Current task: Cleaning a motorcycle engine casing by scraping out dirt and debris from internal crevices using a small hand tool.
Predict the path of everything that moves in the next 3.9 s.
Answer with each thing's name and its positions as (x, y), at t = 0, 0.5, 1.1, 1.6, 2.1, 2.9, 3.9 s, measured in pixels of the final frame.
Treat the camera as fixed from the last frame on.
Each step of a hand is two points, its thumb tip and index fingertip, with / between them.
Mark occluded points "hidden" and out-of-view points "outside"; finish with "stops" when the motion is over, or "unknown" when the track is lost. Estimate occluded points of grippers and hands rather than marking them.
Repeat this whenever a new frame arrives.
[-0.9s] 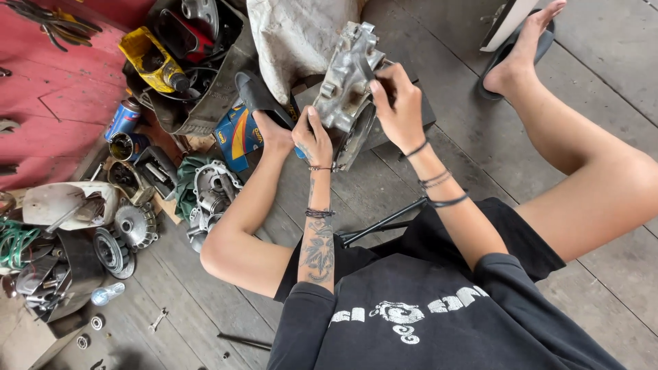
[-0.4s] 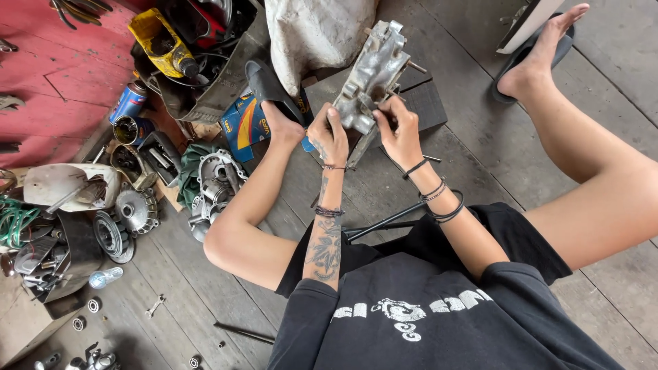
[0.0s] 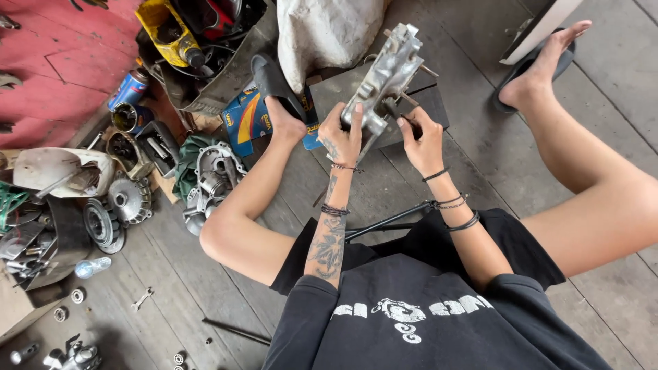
silver motorcycle engine casing: (380, 85) (387, 87) (403, 92) (413, 90) (406, 90) (396, 89) (340, 93)
thin dark scraping tool: (403, 117) (418, 123) (452, 146) (523, 61) (521, 22) (484, 36) (405, 94)
left hand: (359, 103)/(354, 119) (362, 111)/(354, 124) (373, 105)/(358, 123) (387, 108)/(370, 125) (395, 107)/(383, 124) (382, 102)/(372, 124) (302, 93)/(303, 113)
right hand: (399, 120)/(402, 124) (409, 126)/(415, 127) (438, 138)/(437, 129) (444, 73)/(466, 70) (406, 89)/(439, 69) (393, 96)/(423, 61) (387, 99)/(394, 106)

